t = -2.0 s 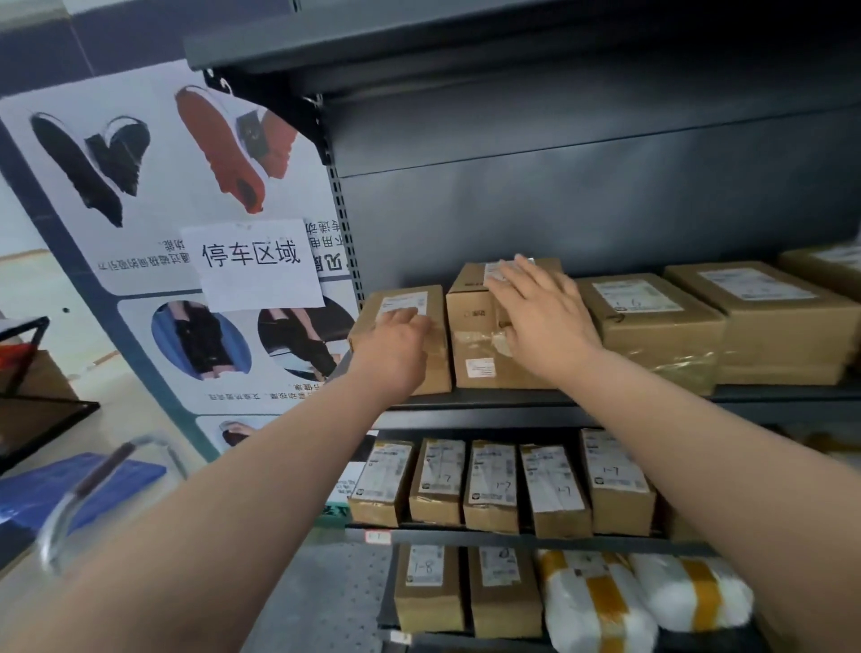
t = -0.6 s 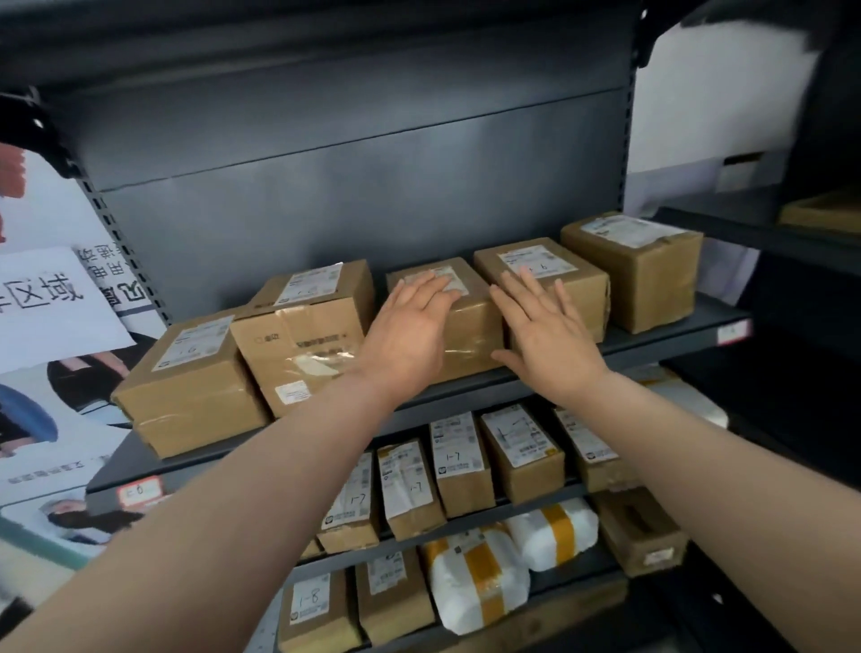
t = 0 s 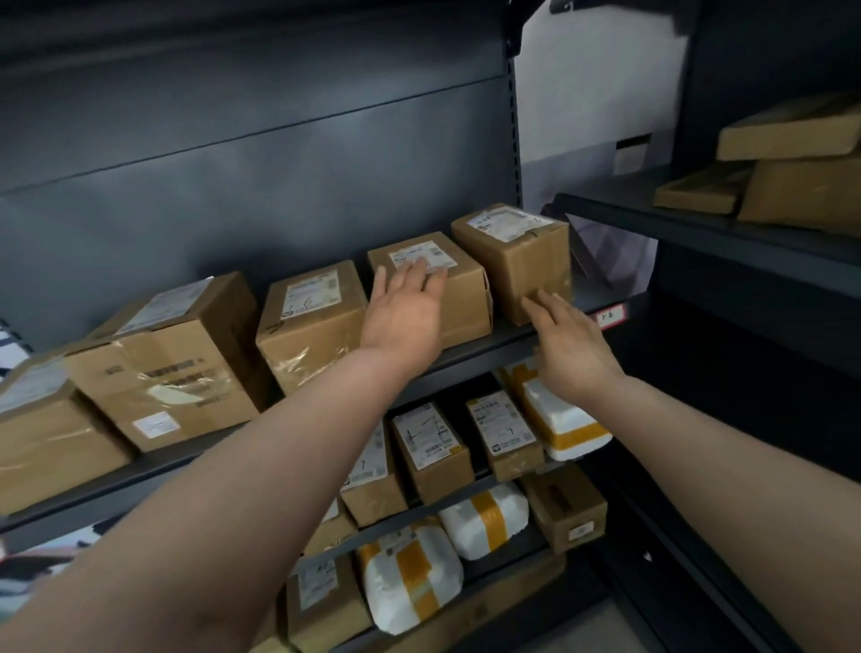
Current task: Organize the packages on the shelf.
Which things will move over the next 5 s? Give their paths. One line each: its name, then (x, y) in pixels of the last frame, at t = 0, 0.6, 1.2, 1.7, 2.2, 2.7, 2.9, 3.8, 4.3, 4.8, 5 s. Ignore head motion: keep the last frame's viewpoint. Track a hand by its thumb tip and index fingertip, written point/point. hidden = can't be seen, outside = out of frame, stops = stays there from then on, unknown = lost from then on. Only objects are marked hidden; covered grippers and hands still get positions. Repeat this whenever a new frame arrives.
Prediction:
white foam parcel with yellow tape: (409, 575) (409, 575) (409, 575) (409, 575) (409, 575) (409, 575) (409, 575) (409, 575) (409, 575) (406, 557) (402, 549)
left hand: (415, 319)/(440, 258) (489, 467)/(509, 427) (485, 468)/(516, 423) (370, 495)/(368, 442) (351, 510)/(356, 446) (241, 593)/(259, 521) (245, 585)/(266, 508) (117, 641)/(111, 569) outside/(244, 649) outside/(326, 613) outside/(326, 588)
right hand: (545, 349)/(528, 294) (612, 489)/(591, 435) (591, 462)/(564, 419) (468, 480)/(440, 448) (435, 475)/(406, 430) (339, 542)/(305, 507) (336, 538)/(310, 494) (231, 617)/(190, 603) outside/(324, 644) (428, 639)/(403, 587) (419, 619)/(391, 570)

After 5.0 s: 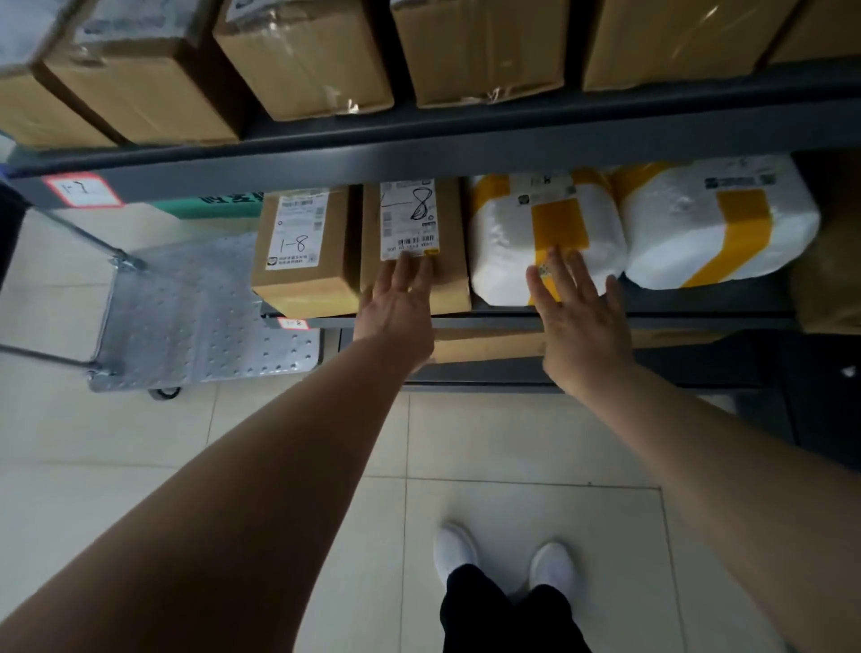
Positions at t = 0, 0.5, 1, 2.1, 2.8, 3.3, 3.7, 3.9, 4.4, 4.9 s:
white foam parcel with yellow tape: (717, 219) (717, 219) (717, 219) (725, 228) (698, 243) stops
brown carton with small white sticker: (830, 249) hidden hidden outside outside stops
left hand: (408, 323)/(422, 243) (400, 303)/(405, 230) (329, 331)/(319, 255) (719, 267)/(769, 182) (765, 327)/(804, 257) (792, 483)/(789, 304) unknown
right hand: (552, 333)/(534, 256) (539, 301)/(522, 236) (468, 334)/(443, 271) outside outside outside unknown

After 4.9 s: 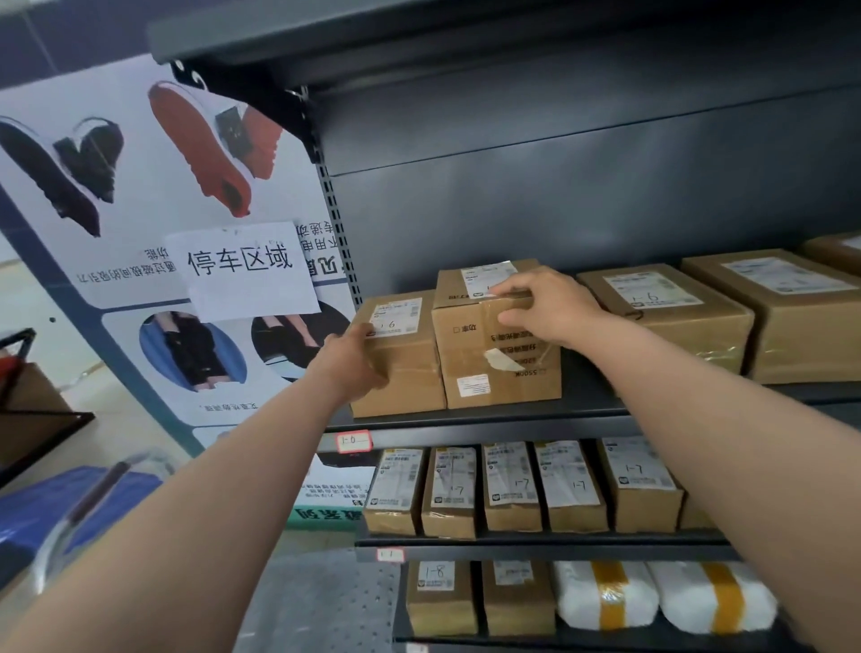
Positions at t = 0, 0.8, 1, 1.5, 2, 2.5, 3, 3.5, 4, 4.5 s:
low cardboard box with white label: (400, 353) (380, 357) (358, 366) stops
large printed cardboard box with torn tape: (495, 337) (476, 343) (474, 335) stops
cardboard box with shiny tape: (666, 320) (666, 320) (666, 320) (666, 332) (658, 330) (603, 339) (599, 326) stops
wide cardboard box with white label: (787, 312) (787, 312) (787, 312) (784, 311) (755, 320) (696, 328) (699, 339) stops
tall narrow cardboard box: (839, 256) (839, 256) (839, 256) (839, 256) (839, 256) (839, 256) outside (826, 308) (780, 315) (768, 319)
left hand: (383, 384)/(370, 324) (358, 364)/(353, 335) (424, 333)/(414, 270) (635, 332)/(649, 280) (683, 345)/(680, 293) (603, 347)/(620, 298) (783, 313)/(772, 249) (809, 360)/(765, 313) (749, 363)/(726, 303) (755, 361)/(729, 296)
right hand: (500, 311)/(492, 283) (481, 318)/(469, 289) (517, 319)/(514, 270) (766, 345)/(777, 288) (775, 329)/(754, 280) (711, 341)/(690, 291) outside outside outside/(859, 279) (860, 316)/(831, 271)

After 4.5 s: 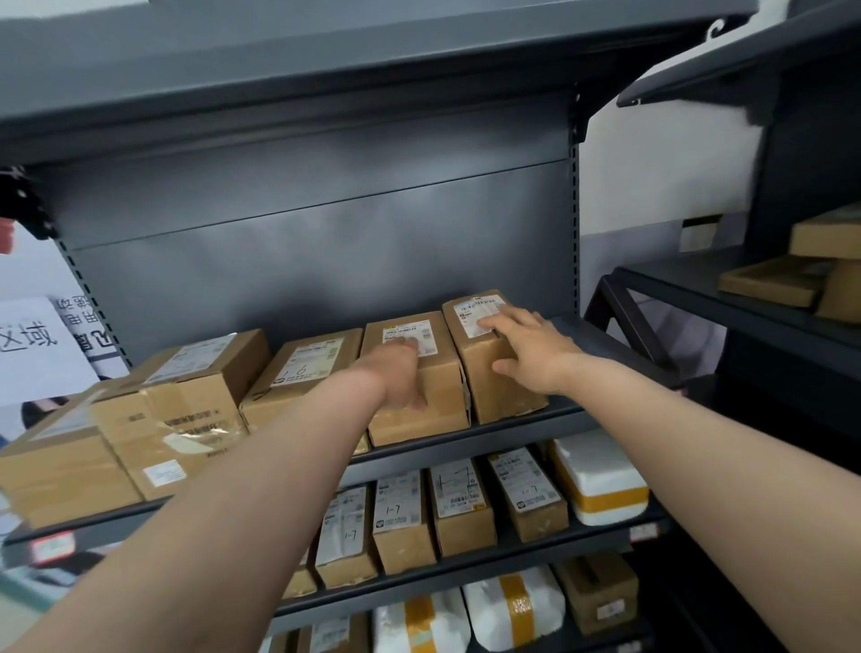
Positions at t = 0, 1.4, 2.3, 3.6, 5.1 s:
small labeled cardboard box: (289, 549) (289, 549) (289, 549) (289, 544) (264, 554)
small labeled cardboard box: (346, 536) (346, 536) (346, 536) (341, 533) (315, 540)
left hand: (424, 406)/(416, 348) (474, 544)/(473, 491) (146, 647)/(154, 587) (273, 577)/(298, 529) (397, 533)/(417, 492)
right hand: (495, 358)/(479, 322) (555, 533)/(536, 499) (248, 621)/(247, 584) (344, 571)/(330, 520) (455, 534)/(440, 496)

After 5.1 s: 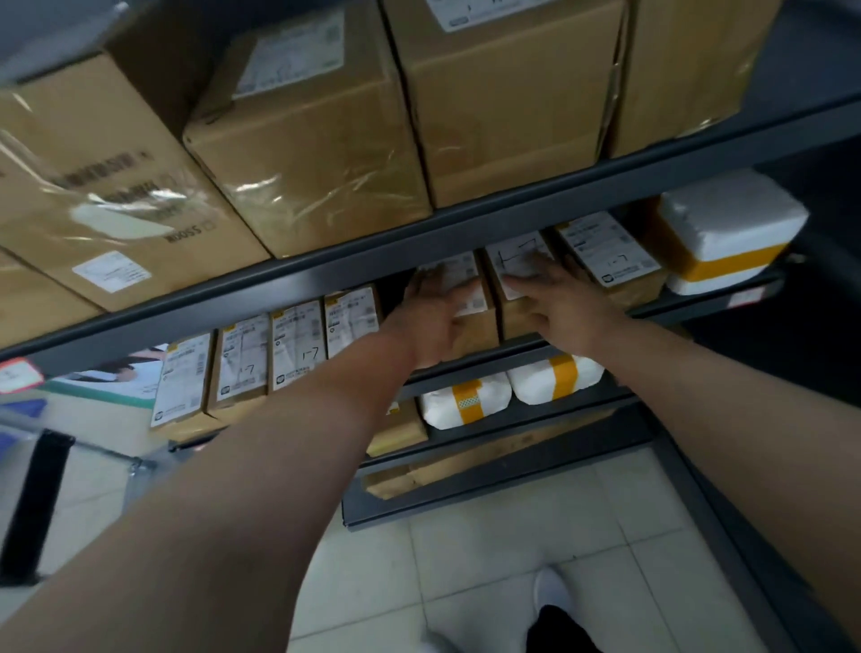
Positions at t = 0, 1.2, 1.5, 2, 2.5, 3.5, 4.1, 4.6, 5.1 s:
taller small cardboard box marked 1-7: (457, 303) (405, 297) (414, 310) stops
small labeled cardboard box: (525, 280) (490, 297) (482, 289) stops
small flat labeled cardboard box: (612, 259) (612, 259) (612, 259) (608, 255) (592, 259) (550, 271) (551, 287) stops
white foam box with yellow tape band: (724, 232) (724, 232) (743, 216) (716, 224) (687, 232) (654, 247) (631, 274) stops
small cardboard box marked 8: (397, 427) (397, 427) (397, 427) (397, 427) (397, 427) (397, 427) (397, 427) (382, 415) (375, 402)
left hand: (456, 320)/(475, 272) (463, 321)/(484, 255) (567, 294)/(578, 237) (612, 304)/(646, 253) (597, 310)/(630, 259) (550, 327)/(581, 272) (392, 522)/(410, 466) (312, 499)/(319, 448) (301, 487)/(326, 436)
right hand: (525, 316)/(503, 275) (539, 321)/(513, 268) (692, 282)/(665, 226) (708, 258)/(711, 207) (672, 264)/(687, 210) (620, 297)/(651, 227) (487, 489)/(488, 439) (406, 457)/(390, 421) (388, 453)/(367, 421)

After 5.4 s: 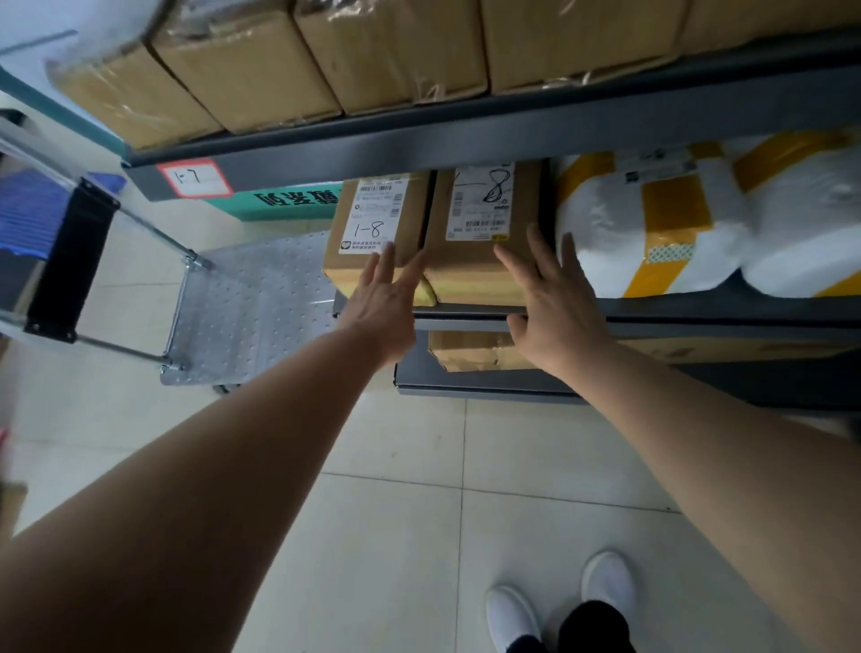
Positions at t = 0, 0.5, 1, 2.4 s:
white foam parcel with yellow tape: (652, 222) (644, 226) (651, 235) (759, 203)
white foam parcel with yellow tape: (805, 215) (805, 215) (805, 215) (699, 212)
left hand: (389, 315)/(421, 237) (563, 275)/(615, 200) (588, 270)/(636, 199) outside
right hand: (513, 308)/(500, 236) (693, 287)/(690, 202) (719, 302)/(741, 200) outside

